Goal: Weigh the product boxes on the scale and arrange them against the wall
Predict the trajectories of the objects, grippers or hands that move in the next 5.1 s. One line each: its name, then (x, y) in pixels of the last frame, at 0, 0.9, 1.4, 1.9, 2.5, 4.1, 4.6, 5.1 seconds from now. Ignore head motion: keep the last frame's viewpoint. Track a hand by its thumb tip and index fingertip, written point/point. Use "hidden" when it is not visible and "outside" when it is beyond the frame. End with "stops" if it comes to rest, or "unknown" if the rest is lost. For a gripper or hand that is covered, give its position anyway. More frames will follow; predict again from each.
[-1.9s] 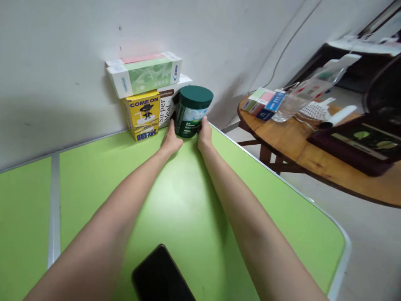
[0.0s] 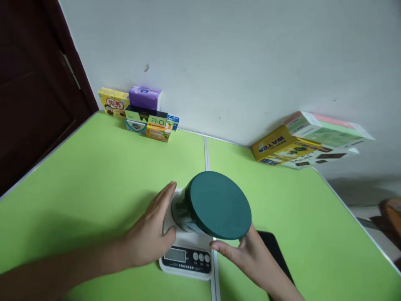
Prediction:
dark green lidded jar: (210, 207) (99, 117) (113, 108) stops
light green toothpaste box: (316, 129) (316, 129) (316, 129) (316, 129) (316, 129) (203, 206) (200, 215) (188, 197)
left hand: (174, 229)/(174, 184) (113, 128)/(81, 110) (123, 118)/(98, 102) (123, 125)/(103, 105) (218, 199)/(247, 191) (158, 238)/(167, 199) (156, 227)/(161, 190) (149, 198)/(153, 182)
right hand: (212, 237)/(220, 198) (139, 186)/(140, 161) (139, 183)/(140, 163) (139, 189)/(141, 166) (242, 206)/(232, 195) (251, 258)/(246, 222) (239, 229)/(239, 206) (212, 206)/(211, 195)

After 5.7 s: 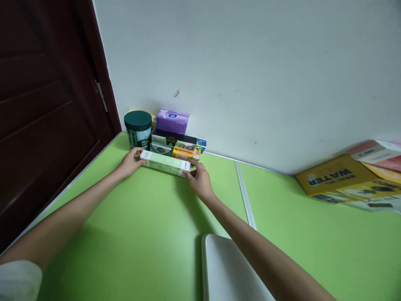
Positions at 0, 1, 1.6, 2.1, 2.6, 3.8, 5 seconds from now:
pink toothpaste box: (379, 156) (379, 156) (379, 156) (396, 148) (369, 171) (246, 273) (164, 152)
left hand: (145, 162)/(144, 152) (149, 169)/(151, 166) outside outside (386, 205)/outside outside/(191, 262) (150, 160)/(136, 135)
right hand: (184, 171)/(186, 162) (189, 174)/(188, 170) outside outside unknown

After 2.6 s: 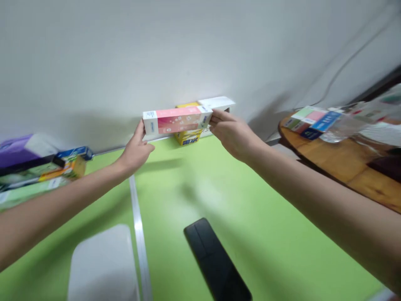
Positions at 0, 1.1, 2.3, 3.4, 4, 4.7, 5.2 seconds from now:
pink toothpaste box: (177, 120) (113, 256) (35, 189) (32, 187) stops
yellow COME ON water box: (189, 135) (189, 135) (189, 135) (189, 135) (192, 120) (174, 152) (161, 194)
left hand: (156, 149)/(153, 117) outside/(38, 294) outside (182, 189)/(185, 171) (189, 152)/(181, 133) (176, 193)/(162, 166) (165, 221)/(157, 181)

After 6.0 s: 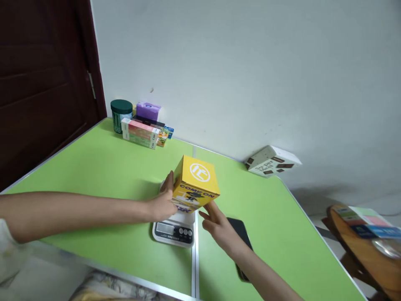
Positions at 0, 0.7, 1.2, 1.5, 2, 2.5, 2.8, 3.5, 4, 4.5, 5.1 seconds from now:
yellow COME ON water box: (194, 184) (176, 171) (108, 138) (102, 128) (108, 121) stops
white Super Meal box: (273, 161) (273, 161) (273, 161) (273, 161) (273, 161) (273, 161) (273, 161) (273, 161) (273, 161) (280, 158) (251, 168)
right hand: (206, 225)/(197, 193) (178, 206)/(175, 188) (112, 163)/(113, 144) (106, 149)/(116, 133) (113, 144)/(118, 134) (115, 150)/(116, 137) (116, 158)/(114, 149) (250, 226)/(239, 217) (273, 180)/(279, 175) (272, 171)/(280, 166) (262, 190)/(263, 181)

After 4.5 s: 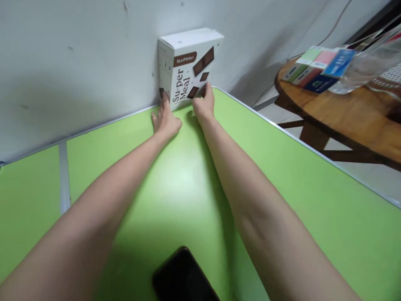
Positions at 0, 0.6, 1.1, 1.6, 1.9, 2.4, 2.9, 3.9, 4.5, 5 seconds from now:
white Super Meal box: (190, 69) (140, 123) hidden hidden hidden hidden hidden outside hidden hidden
left hand: (173, 121)/(164, 94) (138, 186)/(126, 145) outside/(63, 228) unknown
right hand: (190, 97)/(193, 81) (177, 159)/(174, 136) outside/(89, 250) unknown

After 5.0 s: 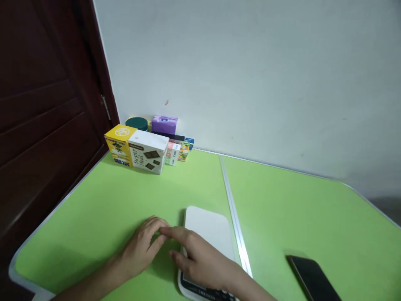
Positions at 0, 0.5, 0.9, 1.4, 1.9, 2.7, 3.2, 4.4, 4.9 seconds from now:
white Super Meal box: (148, 152) (148, 152) (148, 152) (148, 152) (148, 152) (150, 152) (188, 171) (260, 216) (378, 223)
white digital kitchen scale: (208, 247) (206, 254) stops
left hand: (165, 235)/(172, 232) (188, 255)/(181, 228) (189, 261)/(185, 232) (156, 223)/(156, 199) (149, 185)/(152, 169) (145, 182)/(151, 180) (162, 198)/(157, 174) (249, 246)/(231, 212) (323, 226)/(314, 201)
right hand: (176, 257)/(155, 228) (238, 267)/(236, 242) (229, 273)/(231, 247) (217, 245)/(226, 218) (160, 173)/(168, 160) (158, 159)/(164, 144) (217, 188)/(212, 152) (316, 265)/(294, 216) (381, 241)/(377, 237)

